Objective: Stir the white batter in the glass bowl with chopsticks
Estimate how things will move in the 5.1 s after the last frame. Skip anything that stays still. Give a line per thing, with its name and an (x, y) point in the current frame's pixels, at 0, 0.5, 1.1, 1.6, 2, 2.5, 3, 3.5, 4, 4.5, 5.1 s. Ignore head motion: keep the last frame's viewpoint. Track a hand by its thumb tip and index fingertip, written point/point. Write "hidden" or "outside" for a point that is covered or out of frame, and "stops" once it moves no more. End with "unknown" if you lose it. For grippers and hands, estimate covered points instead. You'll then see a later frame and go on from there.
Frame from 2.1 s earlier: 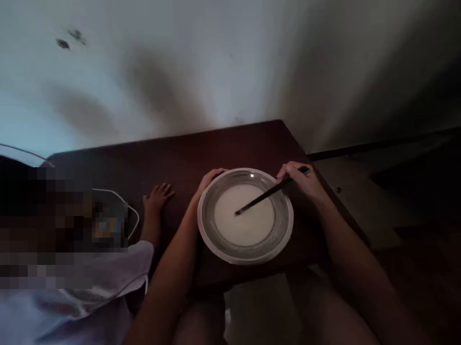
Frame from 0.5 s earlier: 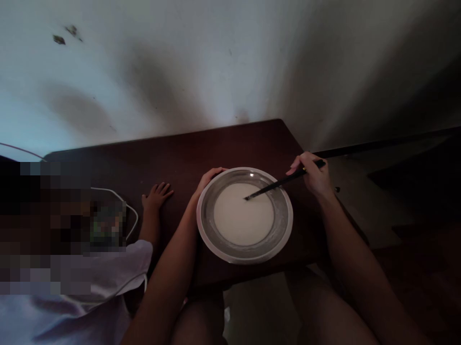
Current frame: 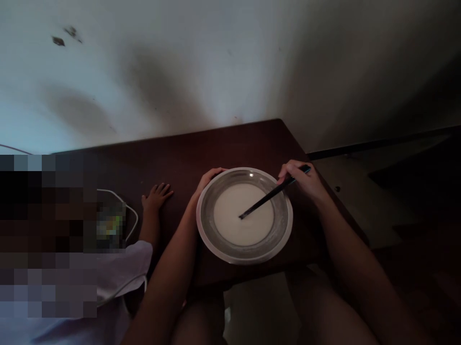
black chopsticks: (274, 192) (276, 180) (271, 187) (285, 182) (284, 187) (269, 191) (280, 189) (275, 205) (287, 195) (266, 191) (274, 191)
right hand: (288, 164)/(282, 175) (291, 160)/(285, 171) (287, 163)/(281, 175) (296, 157)/(288, 169) (294, 157)/(287, 172) (285, 165)/(280, 175) (299, 164)/(290, 177) (301, 178)/(289, 190) (309, 172)/(298, 185) (282, 159)/(276, 172) (288, 162)/(281, 175)

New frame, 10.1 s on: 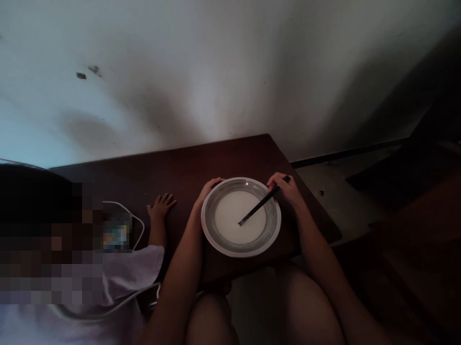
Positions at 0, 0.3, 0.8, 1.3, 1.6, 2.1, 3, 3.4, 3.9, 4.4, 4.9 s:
black chopsticks: (264, 201) (267, 200) (266, 192) (266, 198) (269, 197) (263, 193) (263, 199) (262, 192) (275, 193) (264, 197) (267, 191)
right hand: (275, 174)/(270, 184) (277, 173)/(272, 183) (278, 172)/(273, 181) (277, 172)/(272, 182) (279, 171)/(273, 182) (276, 173)/(272, 182) (274, 174)/(270, 185) (276, 174)/(272, 184) (284, 169)/(278, 181) (276, 173)/(272, 184) (280, 172)/(275, 182)

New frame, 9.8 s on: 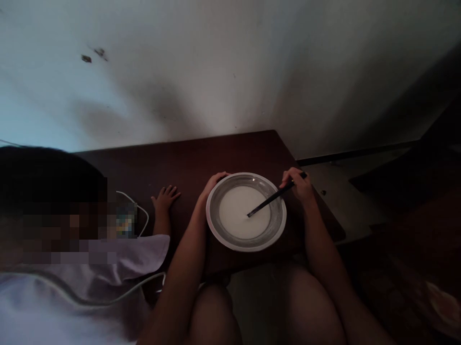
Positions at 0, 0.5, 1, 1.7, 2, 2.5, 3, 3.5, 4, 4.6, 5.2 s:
black chopsticks: (277, 195) (267, 189) (279, 193) (278, 195) (279, 190) (267, 193) (278, 189) (268, 196) (278, 188) (270, 189) (266, 194)

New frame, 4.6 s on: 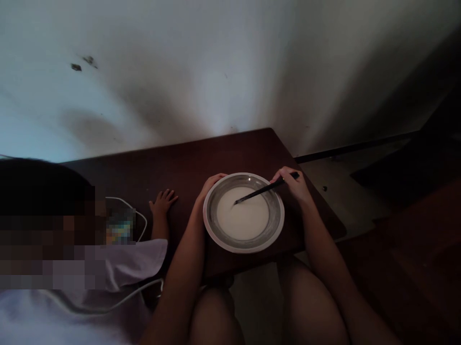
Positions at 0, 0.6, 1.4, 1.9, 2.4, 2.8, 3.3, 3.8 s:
black chopsticks: (267, 189) (264, 194) (273, 186) (266, 197) (272, 188) (277, 192) (266, 191) (273, 195)

